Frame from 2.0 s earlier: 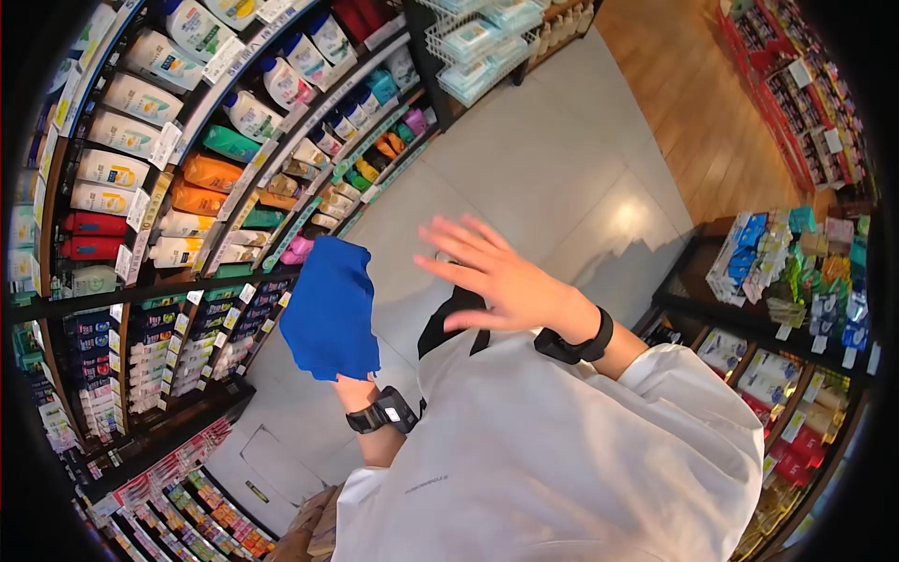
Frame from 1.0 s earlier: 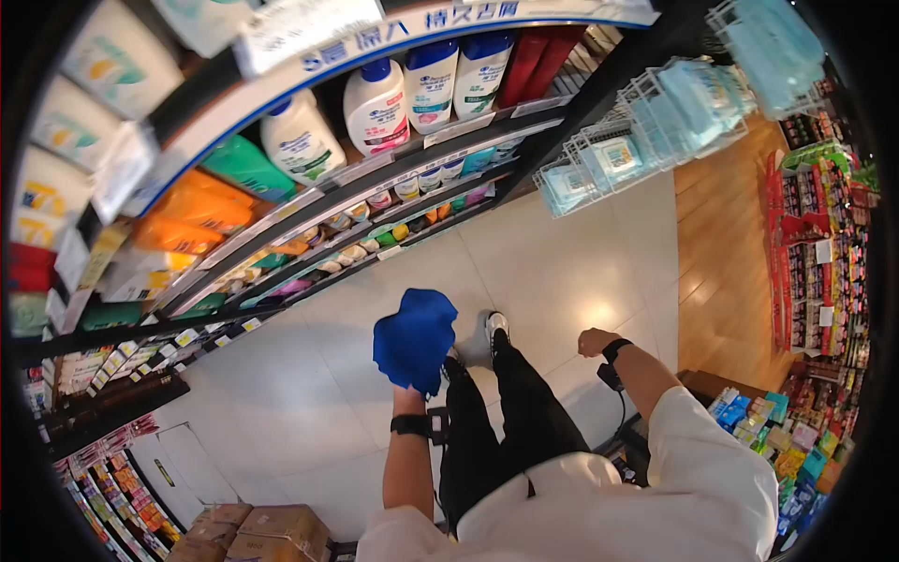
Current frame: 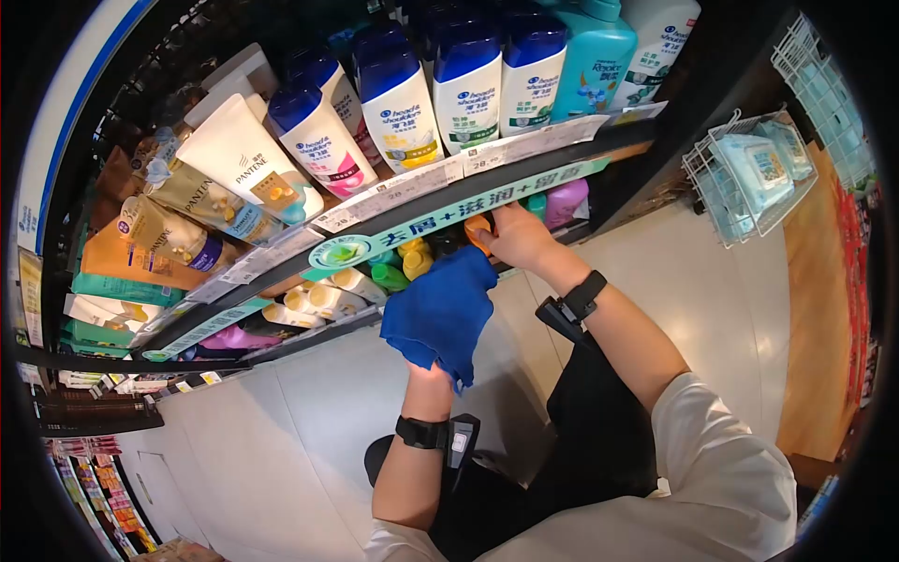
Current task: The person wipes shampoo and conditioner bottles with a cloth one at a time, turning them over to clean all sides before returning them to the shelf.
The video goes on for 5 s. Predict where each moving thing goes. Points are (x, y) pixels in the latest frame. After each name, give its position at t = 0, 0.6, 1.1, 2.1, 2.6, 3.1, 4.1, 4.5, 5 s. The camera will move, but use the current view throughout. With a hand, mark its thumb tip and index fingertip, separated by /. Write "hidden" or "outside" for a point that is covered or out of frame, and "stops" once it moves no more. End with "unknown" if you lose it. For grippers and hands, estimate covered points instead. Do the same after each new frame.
blue cleaning cloth: (440, 312) (405, 343) (407, 345) (381, 335) (369, 310) (345, 329) (373, 316) (342, 309) (336, 314)
orange shampoo bottle: (508, 227) (507, 240) (504, 238) (359, 337) (359, 345) (371, 357) (352, 341) (339, 346) (357, 345)
left hand: (472, 286)/(479, 284) (434, 322)/(440, 313) (410, 329)/(421, 316) (354, 336)/(372, 307) (348, 374)/(374, 320) (314, 340)/(329, 317) (347, 326)/(371, 308) (315, 335)/(337, 314) (299, 336)/(321, 315)
right hand: (480, 234)/(488, 196) (506, 245)/(510, 215) (513, 240)/(516, 216) (440, 337)/(458, 346) (428, 318)/(411, 370) (418, 338)/(412, 349) (395, 361)/(373, 333) (384, 357)/(386, 341) (386, 362)/(379, 319)

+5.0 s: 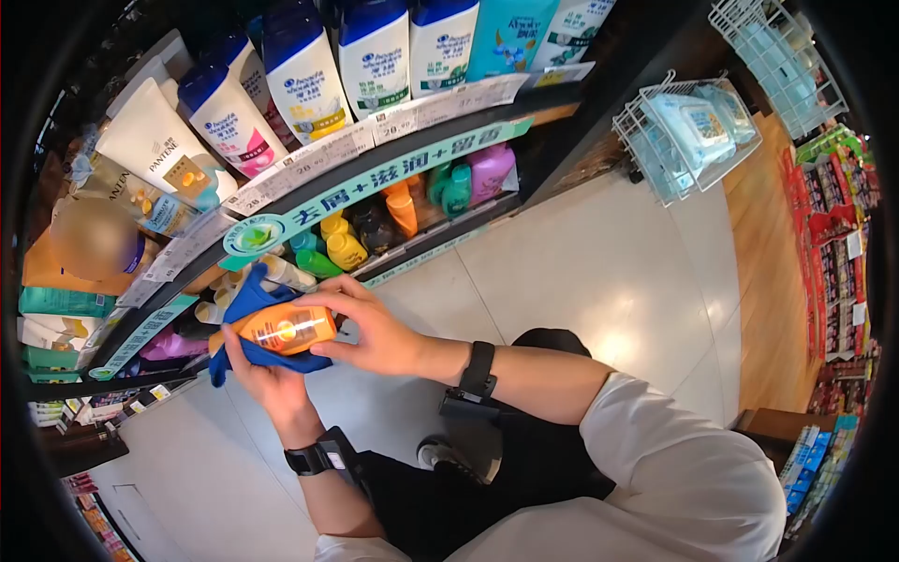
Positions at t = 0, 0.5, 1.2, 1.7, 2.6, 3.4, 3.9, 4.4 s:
blue cleaning cloth: (260, 302) (260, 309) (257, 318) (286, 370) (514, 306) (717, 425) (553, 362) (514, 489)
orange shampoo bottle: (278, 330) (291, 326) (275, 340) (315, 413) (527, 392) (686, 474) (542, 409) (539, 491)
left hand: (224, 329)/(245, 305) (234, 330)/(252, 303) (223, 335)/(241, 317) (257, 405)/(278, 364) (505, 358)/(489, 280) (709, 446)/(709, 397) (539, 374)/(530, 336) (561, 483)/(537, 463)
right hand: (311, 346)/(299, 301) (318, 321)/(314, 294) (294, 349)/(297, 310) (357, 433)/(353, 449) (551, 473)/(523, 445) (659, 528)/(654, 484) (533, 464)/(525, 441) (530, 513)/(513, 499)

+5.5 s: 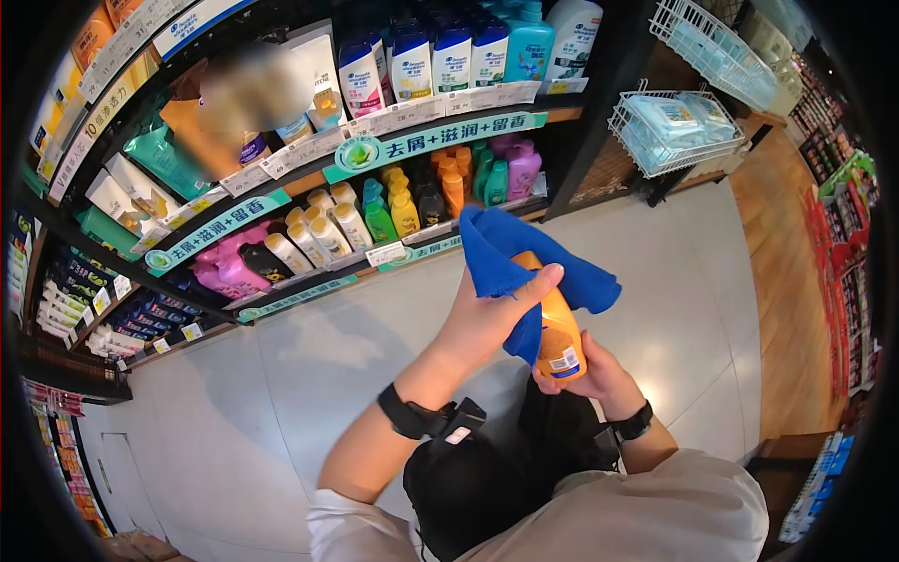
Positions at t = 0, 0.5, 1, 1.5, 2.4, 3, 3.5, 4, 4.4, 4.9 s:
blue cleaning cloth: (520, 260) (533, 285) (486, 321) (493, 313) (537, 315) (549, 316) (515, 322) (505, 307) (484, 306) (412, 298)
orange shampoo bottle: (552, 323) (542, 335) (507, 349) (506, 333) (520, 333) (540, 319) (542, 311) (540, 301) (536, 223) (486, 181)
left hand: (554, 276)/(540, 250) (546, 316)/(543, 284) (505, 330)/(499, 327) (516, 334)/(506, 319) (544, 337)/(533, 320) (563, 326)/(558, 316) (552, 325)/(532, 298) (535, 318)/(527, 303) (492, 301)/(487, 294) (386, 321)/(410, 283)
right hand: (589, 327)/(533, 339) (573, 331)/(531, 346) (551, 340)/(522, 346) (542, 350)/(514, 341) (575, 351)/(544, 357) (589, 345)/(561, 345) (566, 324)/(538, 333) (523, 303)/(532, 285) (542, 184)/(550, 195) (477, 169)/(497, 165)

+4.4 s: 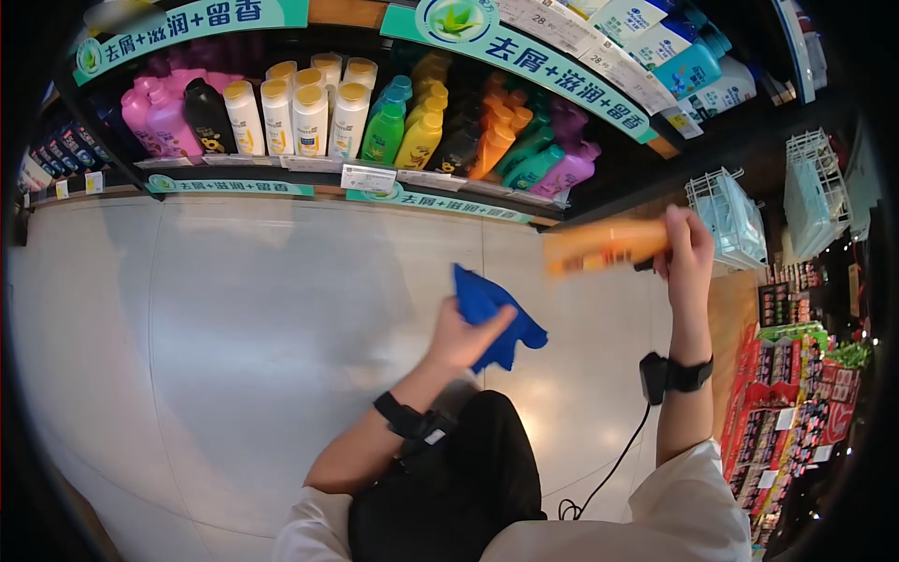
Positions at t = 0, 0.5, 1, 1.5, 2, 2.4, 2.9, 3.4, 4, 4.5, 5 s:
blue cleaning cloth: (496, 315) (415, 265) (443, 267) (427, 280) (490, 346) (506, 407) (521, 411) (520, 410) (509, 375) (488, 389) (495, 417)
orange shampoo bottle: (607, 244) (541, 159) (514, 165) stops
orange shampoo bottle: (492, 150) (492, 150) (492, 150) (493, 148) (562, 338) (594, 389) (625, 430) (556, 465) (541, 434) (515, 429) (574, 415)
left hand: (512, 314)/(505, 301) (366, 289)/(411, 238) (410, 285)/(436, 247) (400, 279)/(420, 247) (463, 321)/(508, 305) (427, 413)/(512, 381) (450, 397)/(506, 366) (501, 425)/(543, 387) (479, 374)/(520, 354) (502, 419)/(533, 365) (398, 336)/(486, 357)
right hand: (665, 212)/(658, 228) (553, 141)/(571, 151) (514, 142)/(530, 131) (500, 147)/(516, 134) (626, 296)/(612, 266) (666, 355)/(645, 319) (677, 409)/(670, 377) (562, 465)/(561, 448) (555, 423)/(566, 408) (521, 410)/(535, 376) (645, 372)/(634, 334)

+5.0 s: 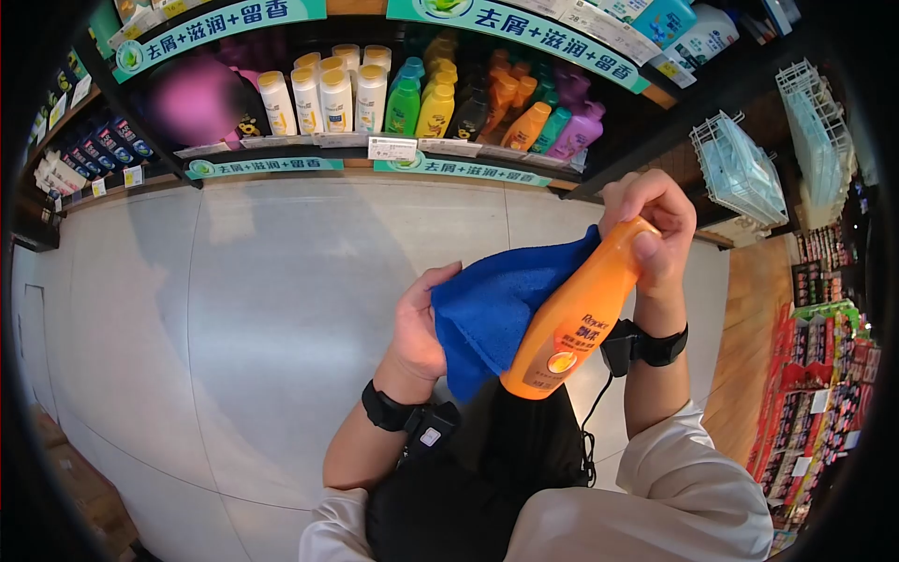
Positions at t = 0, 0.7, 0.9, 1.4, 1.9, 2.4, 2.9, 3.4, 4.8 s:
blue cleaning cloth: (499, 309) (515, 284) (479, 267) (452, 266) (431, 258) (465, 271) (507, 324) (535, 318) (491, 263)
orange shampoo bottle: (579, 312) (607, 305) (586, 363) (505, 352) (511, 358) (569, 375) (582, 330) (613, 284) (438, 243)
left hand: (413, 250)/(491, 261) (457, 258)/(509, 242) (410, 247)/(465, 222) (362, 260)/(430, 220) (351, 264)/(417, 219) (370, 233)/(468, 219) (458, 284)/(519, 280) (486, 270)/(569, 248) (492, 297)/(481, 244)
right hand: (632, 242)/(619, 214) (644, 266)/(641, 239) (585, 331)/(572, 311) (492, 335)/(504, 296) (498, 341)/(506, 331) (566, 358)/(569, 348) (601, 292)/(592, 282) (592, 277)/(591, 265) (502, 320)/(521, 275)

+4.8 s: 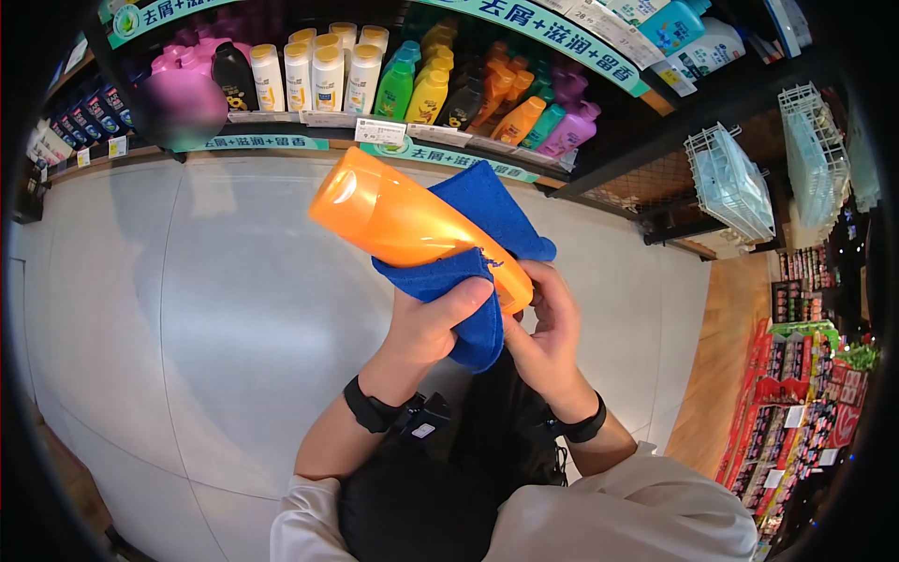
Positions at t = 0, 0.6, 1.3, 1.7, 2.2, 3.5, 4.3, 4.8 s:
blue cleaning cloth: (478, 253) (466, 298) (467, 328) (452, 276) (480, 274) (420, 237) (412, 229) (417, 241)
orange shampoo bottle: (421, 229) (455, 285) (466, 324) (436, 258) (488, 247) (487, 101) stops
orange shampoo bottle: (494, 94) (494, 94) (494, 94) (494, 94) (494, 94) hidden (506, 72) (512, 75)
left hand: (476, 289)/(468, 232) (480, 326)/(481, 272) (489, 324)/(470, 264) (470, 268)/(459, 218) (507, 284)/(498, 253) (367, 210)/(414, 192) (373, 202)/(418, 181) (365, 209)/(417, 190)
right hand: (484, 314)/(507, 269) (533, 330)/(482, 318) (510, 336)/(473, 349) (498, 293)/(466, 294) (524, 218)/(531, 223) (509, 105)/(496, 89) (495, 76)/(500, 65) (527, 76)/(537, 58)

